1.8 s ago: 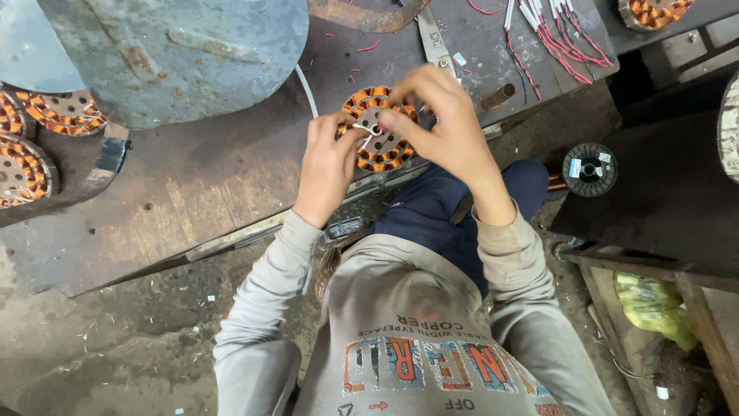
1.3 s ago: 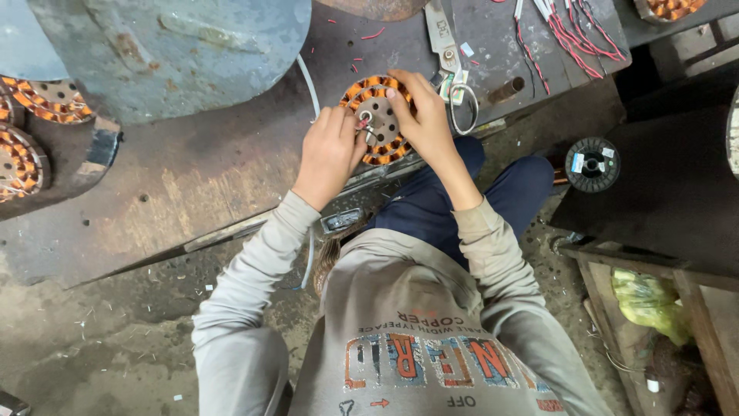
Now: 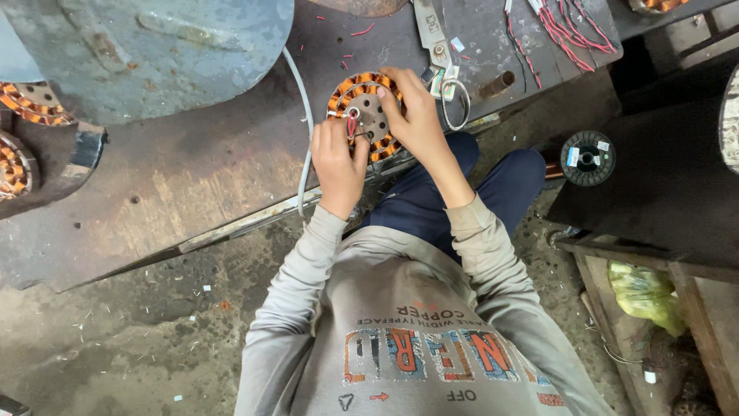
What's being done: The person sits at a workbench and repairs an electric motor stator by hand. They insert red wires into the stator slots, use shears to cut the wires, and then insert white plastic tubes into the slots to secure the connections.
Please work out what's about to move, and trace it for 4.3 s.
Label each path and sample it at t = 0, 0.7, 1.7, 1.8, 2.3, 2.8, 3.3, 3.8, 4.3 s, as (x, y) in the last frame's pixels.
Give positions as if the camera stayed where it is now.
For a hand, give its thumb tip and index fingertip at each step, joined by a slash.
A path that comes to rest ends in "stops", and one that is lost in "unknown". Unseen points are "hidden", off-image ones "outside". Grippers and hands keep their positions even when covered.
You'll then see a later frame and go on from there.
left hand: (360, 137)/(351, 126) (354, 126)/(350, 117) (355, 127)/(370, 114) (355, 125)/(370, 111) (355, 109)/(355, 93) (366, 114)/(364, 108) (336, 105)/(339, 99) (346, 112)/(343, 99) (359, 127)/(341, 95)
right hand: (383, 88)/(384, 69) (381, 87)/(380, 71) (363, 153)/(366, 163) (388, 132)/(391, 156) outside/(523, 17) (373, 105)/(375, 94) (390, 95)/(384, 95) (359, 106)/(358, 94) (393, 87)/(385, 87)

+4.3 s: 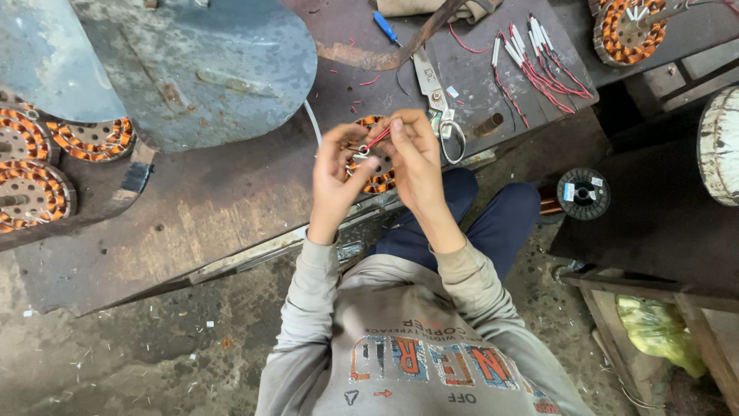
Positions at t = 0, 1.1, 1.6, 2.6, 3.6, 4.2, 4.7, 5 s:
copper-wound stator with lead wires: (373, 154) (368, 216) (569, 97) (612, 30) (555, 21) (555, 21) hidden hidden
copper-wound stator: (92, 132) (92, 132) (92, 132) (92, 132) (92, 132) (92, 132) (91, 151) (250, 200)
left hand: (369, 161)/(354, 134) (374, 215)/(369, 193) (587, 74)/(579, 55) (616, 18)/outside (94, 202)/(82, 197) (85, 126)/(66, 125) (87, 133)/(62, 119) (212, 211)/(203, 208)
right hand: (398, 126)/(392, 127) (494, 211)/(489, 224) (506, 231)/(498, 239) (487, 216)/(481, 222) (450, 205)/(453, 216) (467, 215)/(474, 220) (491, 230)/(495, 238) (490, 234)/(495, 242)

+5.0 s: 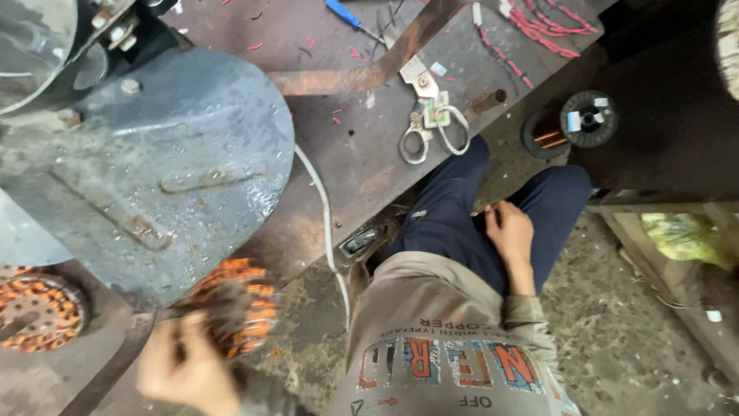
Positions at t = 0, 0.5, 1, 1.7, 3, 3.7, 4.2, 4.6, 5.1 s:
copper-wound stator: (226, 307) (298, 258) (352, 205) (353, 195) (347, 171) stops
left hand: (195, 308)/(184, 307) (293, 257)/(280, 246) (351, 204)/(342, 191) (360, 202)/(348, 190) (375, 222)/(359, 215) (371, 230)/(363, 222) (382, 247)/(377, 240) (401, 281)/(400, 272) (355, 225)/(347, 218)
right hand: (488, 206)/(495, 211) (477, 196)/(486, 200) (476, 203)/(484, 207) (458, 209)/(460, 211) (378, 205)/(374, 189) (449, 241)/(448, 227) (449, 240)/(447, 231) (387, 238)/(379, 243) (417, 257)/(413, 260)

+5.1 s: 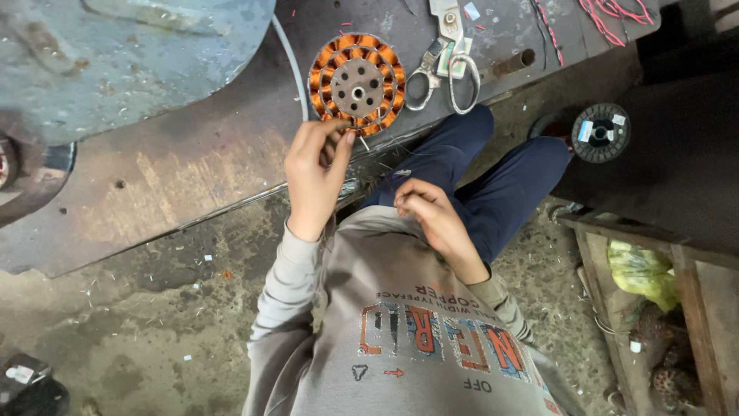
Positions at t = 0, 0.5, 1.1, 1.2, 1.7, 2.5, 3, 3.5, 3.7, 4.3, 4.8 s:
red wire with white sleeve: (543, 16) (543, 16) (543, 16) (543, 16) (543, 16) (543, 16) outside outside outside (709, 113) (658, 183)
black wire with white sleeve: hidden hidden hidden hidden hidden hidden hidden hidden hidden (689, 108) (644, 177)
left hand: (350, 137)/(344, 125) (370, 135)/(366, 126) (389, 209)/(388, 198) (394, 221)/(394, 209) (394, 233)/(395, 226) (353, 152)/(350, 142) (305, 130)/(301, 123) (302, 132)/(300, 123) (305, 133)/(303, 124) (523, 7)/outside outside
right hand: (402, 201)/(397, 203) (410, 213)/(405, 213) (407, 212)/(403, 211) (405, 207)/(401, 203) (385, 172)/(380, 172) (414, 207)/(411, 207) outside outside outside (696, 124)/(691, 115) (651, 189)/(649, 185)

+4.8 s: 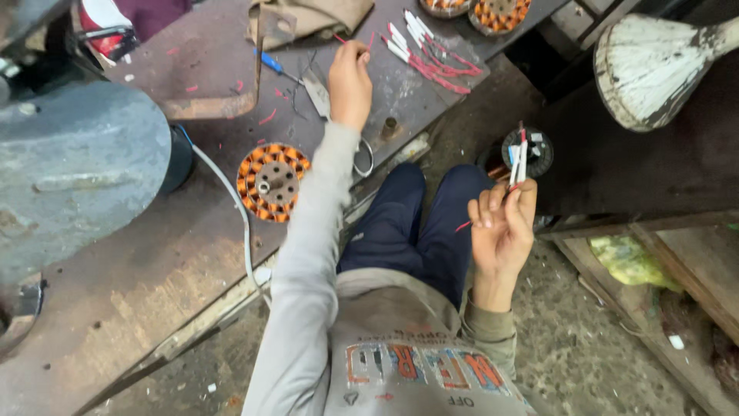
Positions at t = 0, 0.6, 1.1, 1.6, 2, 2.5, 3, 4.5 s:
red wire with white sleeve: (516, 191) (469, 184) (440, 188) (440, 191) (406, 191) (252, 270) (201, 338) (216, 312)
black wire with white sleeve: (510, 188) (466, 184) (437, 190) (425, 196) (355, 218) (243, 311) (148, 339) (111, 333)
short red wire: (344, 42) (272, 79) stops
left hand: (363, 59)/(362, 54) (356, 114)/(346, 96) (409, 162)/(411, 148) (392, 164)/(392, 153) (284, 190)/(283, 178) (192, 286)/(191, 276) (86, 351)/(93, 344) (179, 308)/(180, 298)
right hand: (519, 195)/(517, 193) (477, 186)/(471, 182) (446, 192)/(443, 189) (446, 197)/(442, 196) (417, 192)/(408, 197) (266, 269)/(268, 269) (209, 330)/(217, 334) (224, 306)/(228, 304)

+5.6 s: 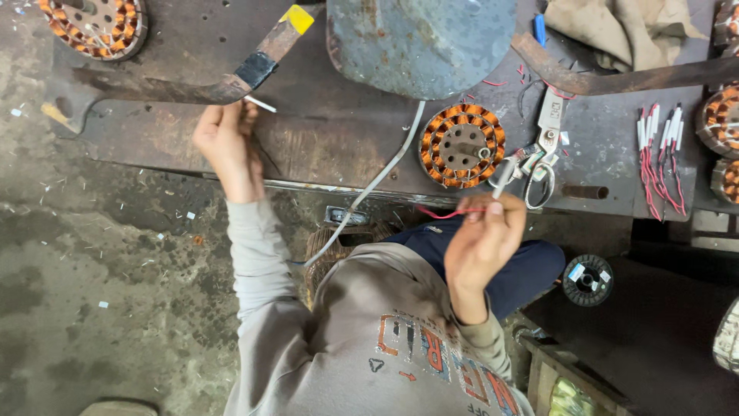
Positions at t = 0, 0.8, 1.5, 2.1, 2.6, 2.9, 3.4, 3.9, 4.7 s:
red wire with white sleeve: (491, 201) (460, 218) (477, 242) (493, 252) (487, 253) (490, 262) (467, 271) (471, 271) (473, 223)
black wire with white sleeve: (275, 112) (306, 102) stops
left hand: (237, 97)/(240, 94) (451, 185)/(459, 174) (485, 233)/(490, 227) (495, 255)/(503, 250) (498, 251)/(502, 244) (499, 253)/(503, 244) (475, 242)/(473, 232) (477, 209)/(471, 194) (474, 197)/(471, 193)
right hand: (494, 204)/(491, 207) (459, 223)/(460, 219) (456, 255)/(467, 252) (476, 255)/(486, 254) (473, 255)/(493, 264) (477, 260)/(491, 248) (467, 247)/(452, 247) (481, 233)/(472, 235) (473, 213)/(472, 212)

